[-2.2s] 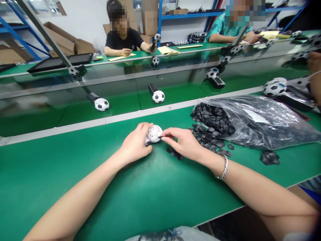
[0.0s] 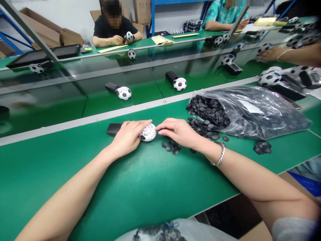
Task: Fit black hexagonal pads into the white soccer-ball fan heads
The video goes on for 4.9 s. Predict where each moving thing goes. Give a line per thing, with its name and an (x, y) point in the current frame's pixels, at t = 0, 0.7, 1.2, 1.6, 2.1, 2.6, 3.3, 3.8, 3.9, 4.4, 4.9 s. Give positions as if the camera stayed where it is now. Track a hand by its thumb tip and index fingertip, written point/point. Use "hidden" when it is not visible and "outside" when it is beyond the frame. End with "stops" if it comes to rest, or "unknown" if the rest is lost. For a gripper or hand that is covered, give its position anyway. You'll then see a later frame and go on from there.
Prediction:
left hand: (136, 135)/(152, 122) (137, 136)/(153, 122) (150, 143)/(152, 122) (151, 143)/(152, 123) (151, 143)/(152, 123) (154, 143)/(152, 123) (152, 141)/(150, 124) (150, 143)/(148, 123) (147, 141)/(147, 121) (150, 145)/(156, 131) (151, 144)/(155, 127)
right hand: (159, 132)/(155, 131) (159, 133)/(156, 134) (160, 133)/(158, 134) (162, 128)/(160, 130) (164, 140)/(160, 142) (155, 138)/(152, 140) (153, 137)/(154, 129) (164, 132)/(166, 129) (167, 134)/(168, 131) (162, 133)/(159, 133) (157, 138)/(158, 139)

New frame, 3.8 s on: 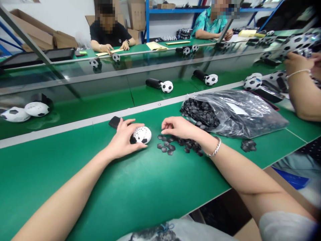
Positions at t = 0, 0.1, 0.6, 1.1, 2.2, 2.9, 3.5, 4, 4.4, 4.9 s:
left hand: (146, 145)/(144, 125) (143, 142)/(142, 123) (146, 147)/(151, 133) (147, 145)/(150, 129) (146, 142)/(142, 128) (144, 148)/(148, 130) stops
right hand: (159, 134)/(161, 131) (162, 136)/(163, 133) (157, 135)/(154, 135) (152, 139)/(153, 141) (162, 140)/(163, 139) (155, 135)/(159, 136) (154, 135)/(153, 136) (153, 137)/(151, 138) (155, 134)/(149, 134) (149, 140)/(149, 141)

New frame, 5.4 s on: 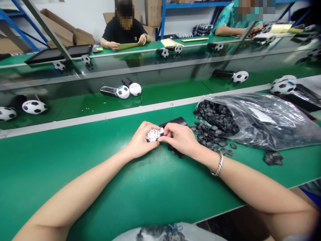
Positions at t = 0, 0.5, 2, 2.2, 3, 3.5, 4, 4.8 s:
soccer-ball fan with black handle: (155, 135) (160, 94) (245, 77) stops
soccer-ball fan with black handle: (122, 92) (122, 92) (151, 131) (158, 130) (161, 130) (168, 135) (164, 133) (163, 134)
left hand: (159, 143)/(162, 131) (128, 101)/(126, 90) (147, 142)/(147, 123) (151, 144)/(153, 120) (161, 140)/(160, 123) (164, 150)/(161, 123) (148, 135)/(162, 123) (148, 136)/(165, 125)
right hand: (159, 138)/(164, 135) (167, 103)/(169, 94) (168, 132)/(163, 132) (168, 135)/(163, 134) (164, 138)/(166, 132) (188, 129)/(190, 126) (188, 129)/(186, 130) (179, 128)/(175, 127)

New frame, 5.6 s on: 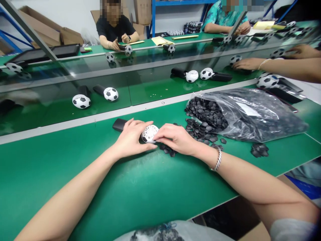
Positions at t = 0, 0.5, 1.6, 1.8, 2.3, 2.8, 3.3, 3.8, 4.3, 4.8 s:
left hand: (155, 146)/(154, 123) (156, 142)/(155, 126) (147, 148)/(157, 130) (150, 149)/(156, 129) (155, 147)/(158, 132) (150, 143)/(153, 124) (147, 144)/(153, 130) (149, 146)/(154, 130) (150, 146)/(155, 130) (155, 143)/(155, 132)
right hand: (157, 139)/(154, 140) (156, 136)/(156, 128) (163, 138)/(162, 139) (159, 142)/(158, 143) (155, 144)/(159, 140) (162, 148)/(162, 144) (159, 142)/(159, 140) (161, 136)/(158, 137) (160, 136)/(159, 137) (155, 139)/(157, 138)

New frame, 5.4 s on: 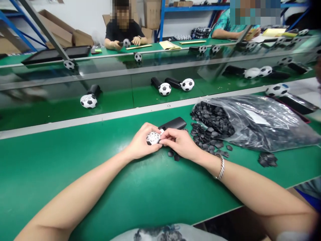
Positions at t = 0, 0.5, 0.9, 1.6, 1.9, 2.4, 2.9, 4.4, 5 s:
soccer-ball fan with black handle: (154, 138) (152, 140) (144, 116) (146, 94) (145, 91) stops
clear plastic bag of black pads: (254, 122) (254, 122) (254, 122) (254, 122) (254, 122) (254, 122) (236, 119) (247, 121) (252, 118)
left hand: (159, 145)/(160, 134) (160, 143)/(160, 135) (154, 115)/(153, 109) (147, 98)/(137, 87) (182, 140)/(178, 117) (205, 133)/(202, 116) (208, 96)/(200, 99) (209, 108)/(203, 107) (200, 152)/(199, 125)
right hand: (160, 141)/(161, 141) (159, 140)/(162, 141) (166, 150)/(164, 137) unknown

